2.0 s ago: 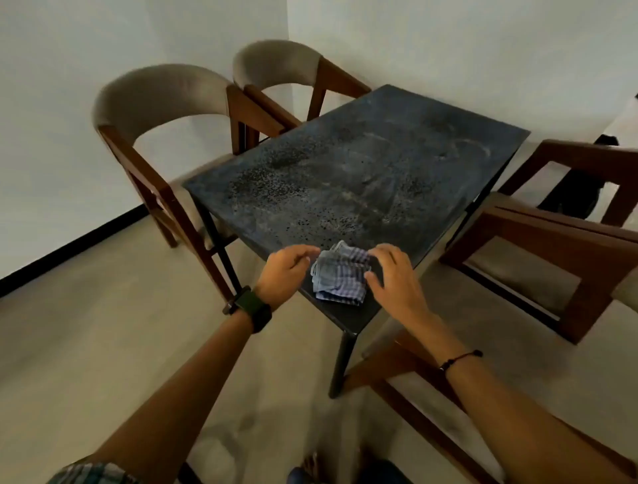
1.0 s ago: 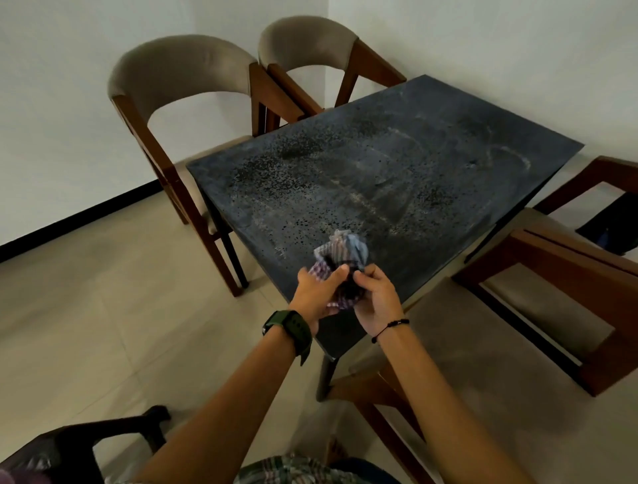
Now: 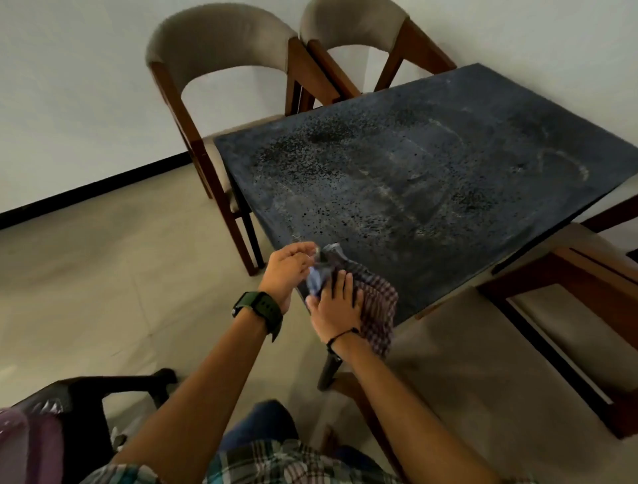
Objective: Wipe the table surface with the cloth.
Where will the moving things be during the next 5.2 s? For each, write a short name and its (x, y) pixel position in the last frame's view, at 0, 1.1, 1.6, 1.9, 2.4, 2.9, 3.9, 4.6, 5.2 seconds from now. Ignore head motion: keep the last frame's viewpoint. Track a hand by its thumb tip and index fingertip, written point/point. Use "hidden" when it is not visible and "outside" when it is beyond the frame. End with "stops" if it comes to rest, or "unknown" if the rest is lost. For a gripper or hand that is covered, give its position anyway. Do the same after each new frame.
blue and purple checkered cloth: (356, 297) (336, 287) (319, 261) (370, 253) (382, 270) (343, 301) (459, 255) (470, 245) (476, 233)
left hand: (306, 260)/(318, 248) (294, 193)/(309, 189) (284, 199)/(300, 195) (305, 216)/(321, 211) (329, 227)/(345, 223) (347, 231)/(361, 227) (340, 258)/(347, 230) (353, 268)/(368, 236) (354, 268)/(369, 233)
right hand: (310, 294)/(328, 267) (313, 314)/(314, 290) (293, 282)/(294, 264) (346, 261)/(351, 250) (361, 291)/(362, 267) (313, 328)/(313, 297) (437, 252)/(457, 250) (454, 239)/(475, 228) (453, 229)/(468, 217)

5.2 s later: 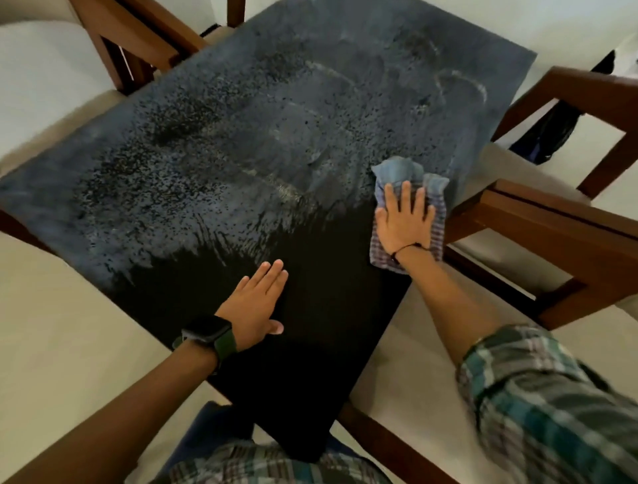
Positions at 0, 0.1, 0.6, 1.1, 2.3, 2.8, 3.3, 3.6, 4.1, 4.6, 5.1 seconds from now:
blue and purple checkered cloth: (407, 215) (368, 231) (391, 210) (396, 182) (260, 209) (270, 305) (214, 272) (195, 277) (160, 297) (70, 218) (82, 231)
left hand: (285, 322)/(287, 264) (286, 323)/(287, 263) (285, 323)/(287, 263) (285, 322)/(288, 267) (257, 318)/(213, 260) (213, 283)/(191, 257) (146, 266)/(142, 244) (106, 241)/(108, 220) (48, 219)/(61, 200) outside/(11, 188) outside
right hand: (380, 213)/(391, 191) (341, 231)/(347, 206) (362, 207)/(373, 180) (372, 180)/(377, 158) (232, 213)/(233, 190) (240, 327)/(225, 291) (180, 291)/(172, 261) (156, 300)/(150, 270) (133, 313)/(131, 282) (43, 244)/(41, 207) (52, 254)/(53, 223)

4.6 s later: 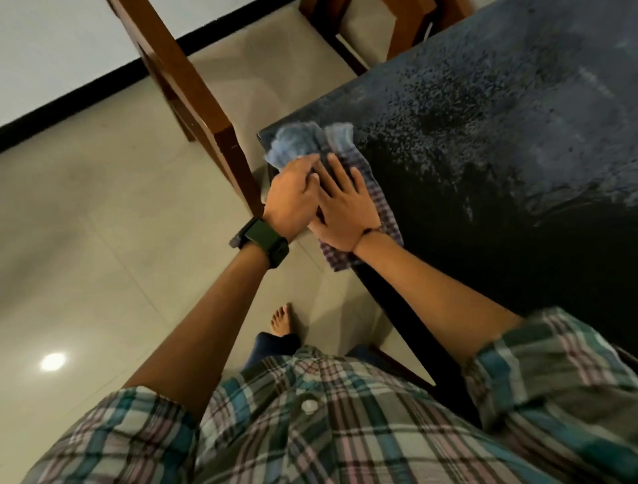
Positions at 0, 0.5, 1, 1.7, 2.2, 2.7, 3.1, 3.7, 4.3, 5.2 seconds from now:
blue and purple checkered cloth: (337, 192) (346, 209) (361, 208) (319, 152) (363, 179) (395, 106) (389, 122) (395, 192) (419, 196) (442, 200)
left hand: (312, 169)/(318, 153) (282, 172)/(287, 153) (300, 165)/(304, 143) (300, 146)/(302, 119) (306, 167)/(301, 126) (323, 163)/(300, 107) (325, 166)/(306, 103) (356, 142)/(371, 104) (402, 113)/(413, 78) (412, 112)/(428, 78)
right hand: (308, 210)/(308, 169) (313, 224)/(312, 188) (326, 219)/(320, 187) (286, 158)/(280, 124) (334, 180)/(332, 155) (364, 99)/(365, 67) (363, 119)/(360, 87) (367, 183)/(381, 150) (395, 183)/(413, 155) (415, 184)/(438, 159)

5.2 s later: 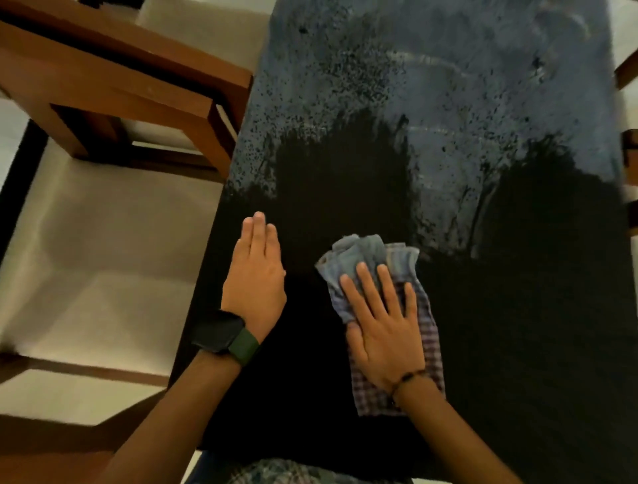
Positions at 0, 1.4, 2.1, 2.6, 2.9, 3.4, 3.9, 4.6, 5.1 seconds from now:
blue and purple checkered cloth: (386, 323) (595, 270) (452, 181) (318, 232) (301, 163) (282, 116) (282, 242) (319, 242) (317, 132)
left hand: (286, 262)/(270, 214) (359, 271)/(365, 218) (333, 250)/(334, 201) (281, 220)/(265, 196) (248, 196)/(238, 168) (222, 192)/(211, 157) (213, 153)/(199, 122) (271, 146)/(267, 118) (282, 104)/(285, 86)
right hand: (348, 322)/(347, 277) (575, 250)/(595, 225) (424, 171)/(432, 140) (278, 238)/(270, 200) (265, 167)/(261, 128) (249, 119)/(246, 93) (225, 263)/(211, 228) (266, 245)/(273, 204) (277, 126)/(286, 89)

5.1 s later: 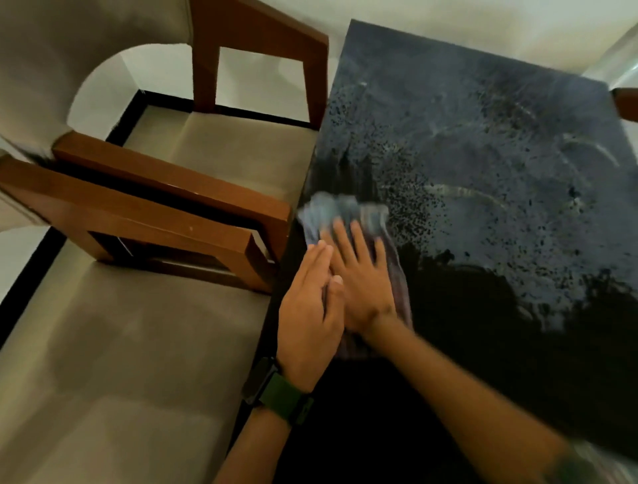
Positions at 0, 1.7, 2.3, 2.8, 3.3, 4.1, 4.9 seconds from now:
blue and purple checkered cloth: (361, 271) hidden (459, 235) (501, 235) (559, 399) (608, 358) (636, 306)

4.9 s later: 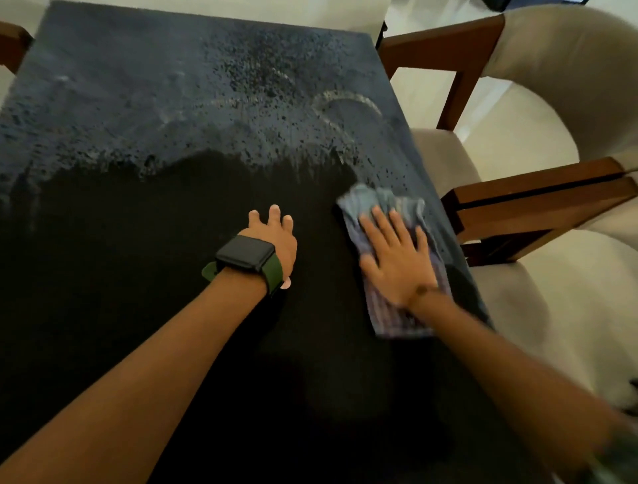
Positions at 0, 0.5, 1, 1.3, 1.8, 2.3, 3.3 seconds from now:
blue and purple checkered cloth: (396, 260) (426, 319) (416, 230) (457, 338) (438, 240) (442, 256) (463, 422)
left hand: (283, 281)/(285, 214) (278, 263)/(285, 212) (303, 264)/(290, 221) (340, 284)/(323, 218) (337, 283)/(324, 218) (334, 281)/(322, 216) (387, 399)/(382, 348)
right hand: (363, 243)/(367, 205) (393, 311)/(394, 262) (387, 216)/(391, 187) (421, 324)/(423, 275) (411, 225)/(423, 195) (416, 238)/(429, 205) (424, 403)/(433, 352)

